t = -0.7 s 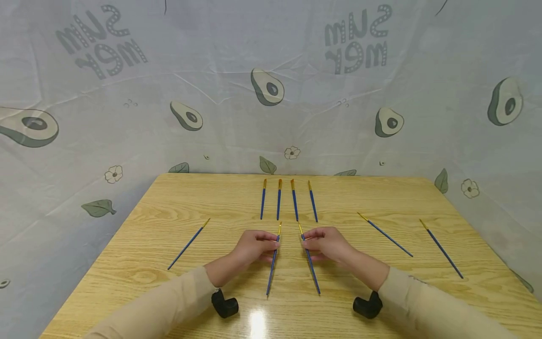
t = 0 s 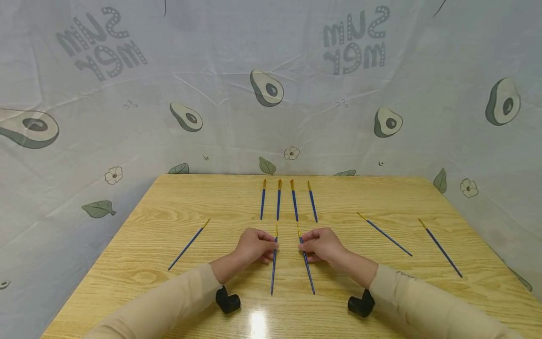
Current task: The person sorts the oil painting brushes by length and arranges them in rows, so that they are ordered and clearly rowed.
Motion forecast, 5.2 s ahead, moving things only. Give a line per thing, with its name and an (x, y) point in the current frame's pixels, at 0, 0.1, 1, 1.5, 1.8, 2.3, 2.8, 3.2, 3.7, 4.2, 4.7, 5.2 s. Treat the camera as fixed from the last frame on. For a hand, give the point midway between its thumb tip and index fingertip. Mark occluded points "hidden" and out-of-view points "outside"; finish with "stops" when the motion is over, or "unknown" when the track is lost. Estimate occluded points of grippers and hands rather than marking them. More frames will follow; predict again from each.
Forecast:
left hand: (283, 245) (283, 246) (286, 244) (287, 244) (286, 244) (285, 244) (285, 245) (284, 244) (278, 241) (263, 240) (234, 231) (207, 225)
right hand: (305, 244) (305, 244) (303, 245) (302, 246) (302, 245) (302, 245) (302, 245) (302, 244) (305, 244) (318, 239) (337, 233) (363, 225)

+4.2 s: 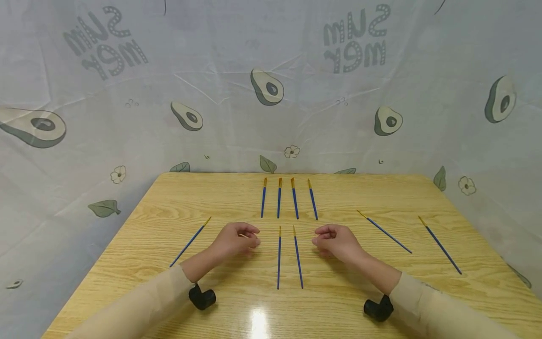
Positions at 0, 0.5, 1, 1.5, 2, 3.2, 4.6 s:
left hand: (264, 237) (235, 228) (208, 223) (194, 225) (197, 230) (203, 236) (202, 233)
right hand: (319, 237) (338, 230) (363, 222) (383, 216) (387, 216) (376, 224) (378, 224)

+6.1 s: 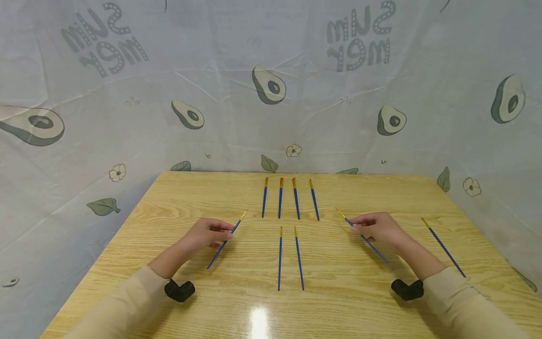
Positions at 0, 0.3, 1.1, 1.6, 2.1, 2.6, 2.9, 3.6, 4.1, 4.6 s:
thin blue paintbrush: (227, 240) (236, 241) (250, 253) (251, 253) (252, 254) (256, 257) stops
thin blue paintbrush: (362, 235) (356, 241) (336, 254) (324, 255) (320, 257) stops
left hand: (238, 231) (246, 234) (258, 244) (260, 246) (261, 246) (264, 249) stops
right hand: (356, 224) (348, 229) (331, 239) (323, 243) (318, 247) stops

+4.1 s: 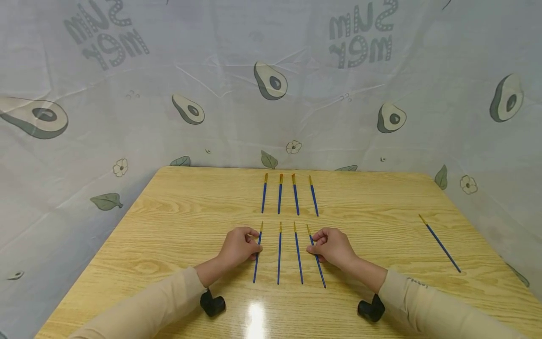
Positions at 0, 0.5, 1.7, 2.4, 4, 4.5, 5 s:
right hand: (315, 245) (316, 244) (327, 238) (372, 223) unknown

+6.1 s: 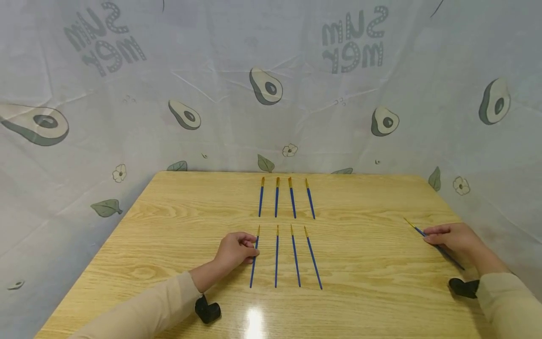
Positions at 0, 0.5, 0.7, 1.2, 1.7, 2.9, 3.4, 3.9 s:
thin blue paintbrush: (434, 243) (416, 236) (402, 236) (371, 237) (346, 248) (333, 256) stops
right hand: (428, 235) (411, 226) (397, 225) (369, 228) (347, 238) (334, 248) stops

